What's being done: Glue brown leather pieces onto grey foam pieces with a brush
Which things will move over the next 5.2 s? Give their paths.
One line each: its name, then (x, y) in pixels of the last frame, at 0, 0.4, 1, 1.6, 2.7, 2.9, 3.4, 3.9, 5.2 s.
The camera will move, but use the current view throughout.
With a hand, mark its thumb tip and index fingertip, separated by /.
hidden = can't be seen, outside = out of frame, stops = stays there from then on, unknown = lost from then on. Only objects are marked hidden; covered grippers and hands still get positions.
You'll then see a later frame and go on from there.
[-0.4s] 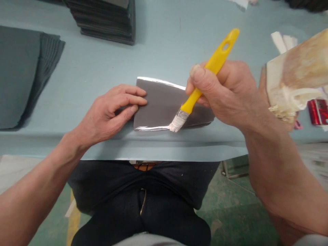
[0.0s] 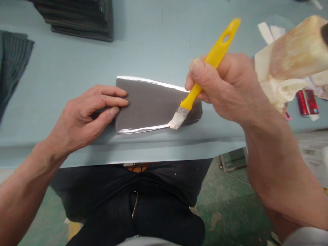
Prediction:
yellow-handled glue brush: (204, 75) (224, 73) (242, 73) (268, 84) (118, 75) (110, 76) (85, 79) (172, 74) (123, 14)
left hand: (119, 114)/(130, 105) (119, 113)/(132, 106) (120, 112)/(133, 103) (119, 114)/(130, 106) (117, 114)/(130, 114) (116, 112)/(129, 113) (108, 110)/(125, 113) (105, 106)/(123, 106) (105, 107)/(121, 107)
right hand: (181, 64)/(188, 95) (209, 60)/(209, 90) (228, 60)/(222, 85) (286, 45)/(248, 87) (84, 82)/(130, 112) (87, 85)/(127, 113) (72, 85)/(94, 117) (174, 28)/(165, 82) outside/(121, 36)

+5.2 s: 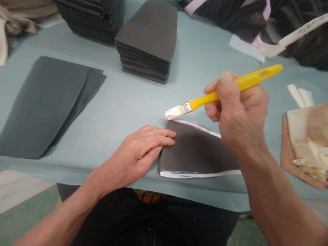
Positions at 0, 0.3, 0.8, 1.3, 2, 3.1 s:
yellow-handled glue brush: (223, 92) (229, 94) (248, 101) (262, 108) (285, 120) outside
left hand: (160, 145)/(174, 148) (162, 145)/(174, 146) (161, 144)/(174, 146) (163, 145)/(173, 145) (163, 145)/(172, 144) (166, 144)/(167, 143)
right hand: (219, 63)/(203, 98) (223, 69)/(208, 101) (249, 75)/(225, 106) (272, 84)/(237, 111) (296, 99)/(259, 119) outside

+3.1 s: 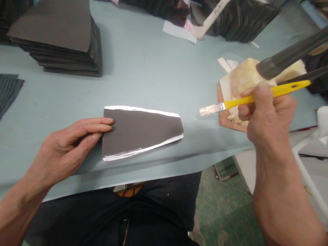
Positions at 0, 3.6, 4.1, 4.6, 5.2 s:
left hand: (102, 134)/(109, 134) outside unknown

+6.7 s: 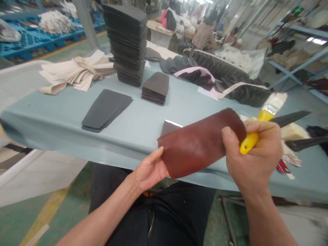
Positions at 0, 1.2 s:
yellow-handled glue brush: (262, 123) (237, 153)
left hand: (165, 148)/(176, 146) (163, 135)/(159, 140)
right hand: (226, 130)/(242, 134) (217, 149)/(225, 158)

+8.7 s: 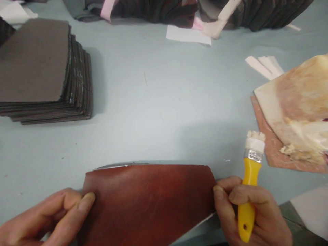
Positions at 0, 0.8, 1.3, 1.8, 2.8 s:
yellow-handled glue brush: (251, 183) (194, 191) (152, 197) (130, 192) (109, 182)
brown leather piece with grey backing: (151, 202) (150, 209) (149, 216) (144, 217) (144, 218)

